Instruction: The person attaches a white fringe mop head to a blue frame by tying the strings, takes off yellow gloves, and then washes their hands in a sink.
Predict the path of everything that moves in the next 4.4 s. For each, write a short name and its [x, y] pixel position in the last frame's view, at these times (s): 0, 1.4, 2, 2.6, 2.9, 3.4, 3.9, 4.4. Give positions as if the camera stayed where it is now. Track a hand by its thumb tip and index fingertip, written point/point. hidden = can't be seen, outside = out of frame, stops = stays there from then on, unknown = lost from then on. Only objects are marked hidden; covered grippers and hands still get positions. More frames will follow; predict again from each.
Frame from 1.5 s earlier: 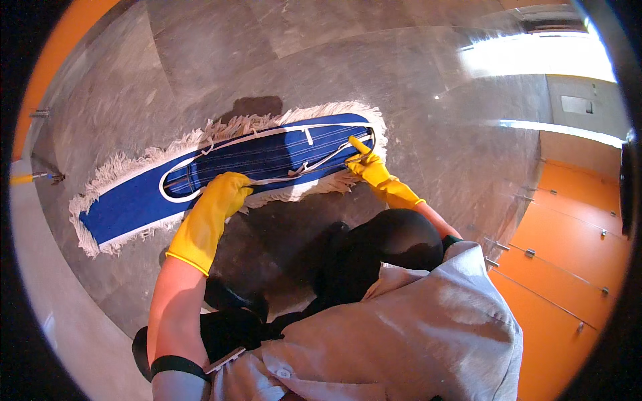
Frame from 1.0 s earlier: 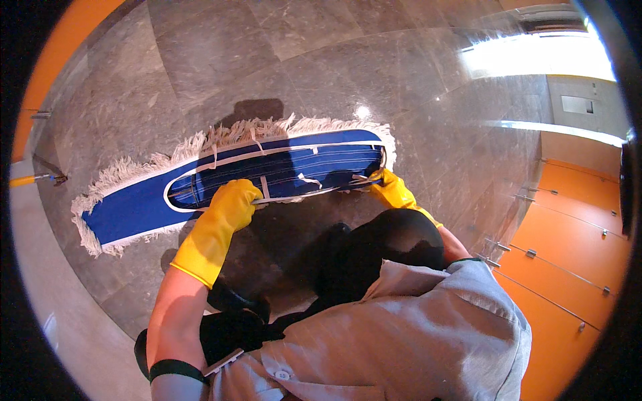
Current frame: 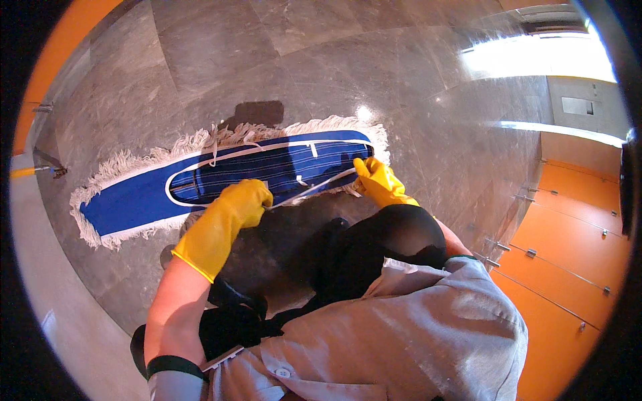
blue dust mop head with white fringe: [233, 172] [232, 177] [231, 178] [226, 174] [224, 176] [213, 174] [232, 177] [232, 178]
yellow rubber glove: [223, 225] [230, 236] [232, 235] [225, 231] [196, 218] [155, 236] [196, 198] [291, 210]
yellow rubber glove: [383, 184] [404, 148] [408, 146] [386, 177] [390, 164] [397, 164] [405, 144] [373, 155]
left hand: [259, 210]/[267, 206] [255, 226]/[274, 213] [254, 226]/[272, 214] [248, 204]/[251, 200] [216, 170]/[211, 163] [151, 205]/[144, 211] [213, 152]/[205, 148] [325, 180]/[320, 175]
right hand: [358, 164]/[364, 165] [371, 135]/[363, 129] [365, 119]/[364, 121] [342, 177]/[348, 170] [356, 139]/[355, 133] [366, 142]/[367, 136] [362, 138]/[359, 128] [330, 157]/[330, 150]

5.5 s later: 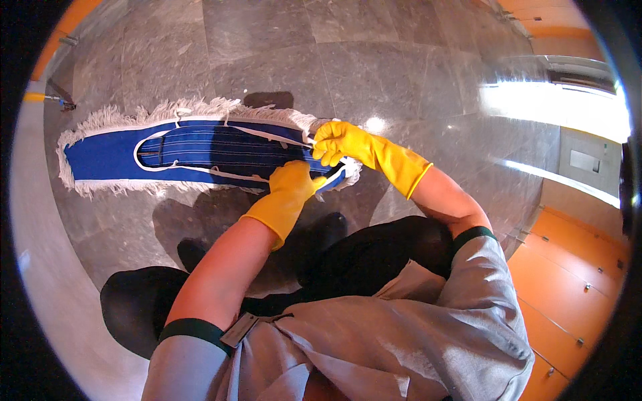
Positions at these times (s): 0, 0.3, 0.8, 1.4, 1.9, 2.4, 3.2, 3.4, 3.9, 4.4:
yellow rubber glove: [285, 199] [278, 202] [275, 197] [279, 183] [282, 187] [285, 187] [269, 188] [279, 186] stops
yellow rubber glove: [374, 154] [375, 153] [380, 161] [381, 151] [370, 147] [380, 140] [383, 147] [375, 146] [369, 146] [369, 150]
left hand: [319, 180]/[302, 172] [310, 178]/[303, 175] [304, 144]/[303, 145] [309, 143]/[310, 140] [322, 146]/[322, 141] [312, 145]/[312, 140] [315, 157]/[316, 156] [308, 150]/[306, 147] [317, 146]/[311, 144] [317, 148]/[309, 144]
right hand: [319, 146]/[316, 147] [321, 138]/[317, 137] [328, 153]/[323, 151] [323, 151]/[320, 150] [315, 145]/[310, 142] [328, 137]/[315, 127] [337, 148]/[327, 143] [335, 143]/[315, 139] [313, 133]/[309, 135] [315, 136]/[314, 133]

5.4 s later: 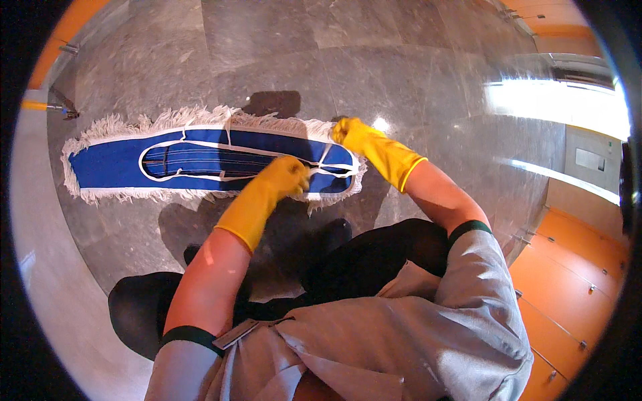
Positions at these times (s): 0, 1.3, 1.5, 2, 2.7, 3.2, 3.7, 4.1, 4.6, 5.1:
blue dust mop head with white fringe: [214, 158] [114, 219] stops
yellow rubber glove: [259, 199] [213, 156] [226, 137] [200, 141] [256, 86] [169, 89] [215, 129] [199, 153] [239, 144] [220, 133]
yellow rubber glove: [379, 150] [319, 110] [345, 88] [302, 81] [368, 61] [347, 63] [284, 97] [301, 130] [310, 113] [313, 99]
left hand: [311, 165]/[311, 171] [250, 85]/[226, 66] [266, 61]/[250, 64] [252, 65]/[258, 51] [222, 78]/[238, 62] [144, 81]/[125, 84] [173, 69]/[184, 77] [186, 73]/[194, 76] [193, 75]/[205, 75] [194, 81]/[212, 86]
right hand: [337, 133]/[342, 131] [235, 75]/[245, 91] [266, 49]/[273, 55] [226, 50]/[238, 48] [320, 8]/[327, 12] outside/[256, 8] [210, 18]/[171, 58] [190, 100]/[204, 59] [201, 90]/[211, 68] [243, 30]/[220, 48]

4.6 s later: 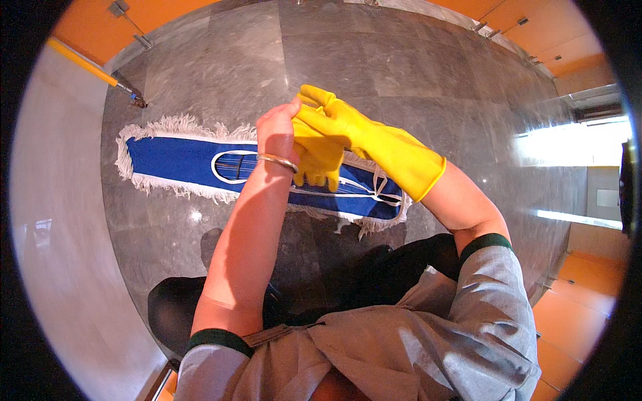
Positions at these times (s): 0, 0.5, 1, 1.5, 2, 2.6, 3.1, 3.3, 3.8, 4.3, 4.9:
yellow rubber glove: [318, 160] [303, 149] [310, 163] [297, 132] [322, 183] [275, 148] [282, 160] [290, 167] [250, 144] [290, 160] [200, 129]
yellow rubber glove: [376, 142] [382, 131] [366, 137] [386, 129] [338, 128] [327, 108] [328, 122] [331, 126] [237, 99] [322, 106] [211, 89]
left hand: [289, 98]/[295, 101] [290, 102]/[300, 111] [283, 101]/[293, 102] [286, 98]/[287, 106] [330, 128]/[318, 134] [282, 99]/[287, 101] [306, 114]/[311, 108] [313, 117]/[316, 111] [227, 103]/[229, 96] [284, 90]/[284, 87] [135, 86]/[134, 82]
right hand: [297, 111]/[299, 97] [338, 72]/[313, 82] [311, 83]/[284, 93] [318, 80]/[311, 86] [305, 140]/[304, 134] [342, 101]/[325, 96] [342, 112]/[324, 108] [346, 113]/[329, 112] [397, 82]/[385, 76] [356, 99]/[352, 98] [393, 143]/[390, 142]

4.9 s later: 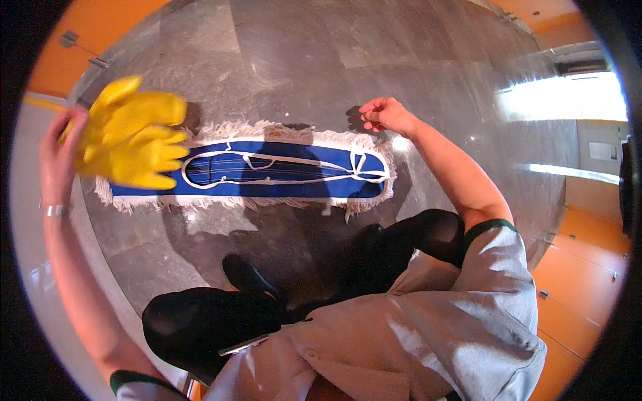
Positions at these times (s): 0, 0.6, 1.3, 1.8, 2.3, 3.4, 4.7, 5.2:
yellow rubber glove: [135, 158] [124, 287] [157, 270] stops
yellow rubber glove: [138, 112] [114, 270] [166, 263] stops
left hand: [82, 123]/[82, 117] [86, 298]/[88, 295] [125, 238]/[124, 238] [336, 175]/[336, 164] [343, 172]/[346, 170] [354, 166]/[353, 171] [351, 173]/[347, 164] [353, 174]/[352, 167]
right hand: [365, 115]/[362, 114] [364, 149]/[364, 147] [359, 160]/[351, 154] [361, 169]/[359, 166] [351, 159]/[339, 155] [351, 152]/[347, 150] [353, 168]/[348, 165] [354, 169]/[346, 164]

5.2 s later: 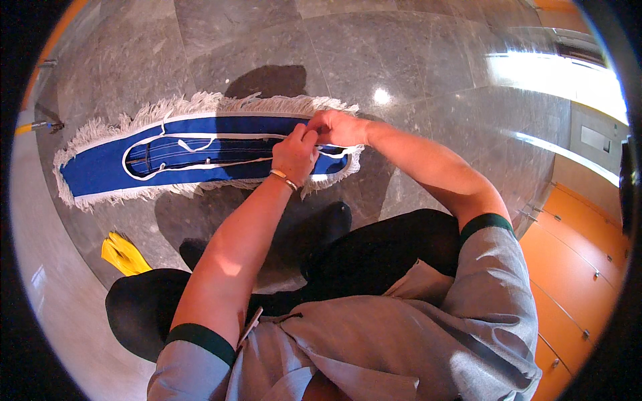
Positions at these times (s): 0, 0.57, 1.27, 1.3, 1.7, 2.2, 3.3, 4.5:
blue dust mop head with white fringe: [208, 148] [206, 148] [191, 149] [191, 148] [186, 148] [187, 149] [183, 152] [189, 151]
left hand: [315, 147]/[312, 141] [308, 147]/[304, 143] [278, 167]/[266, 165] [280, 167]/[268, 164] [271, 157]/[267, 156] [272, 160]/[268, 157] [253, 146]/[251, 146] [260, 140]/[259, 140]
right hand: [316, 142]/[307, 135] [316, 143]/[316, 135] [274, 149]/[262, 142] [272, 147]/[261, 141] [275, 126]/[264, 117] [269, 119]/[264, 113] [279, 147]/[275, 146] [267, 133]/[260, 132]

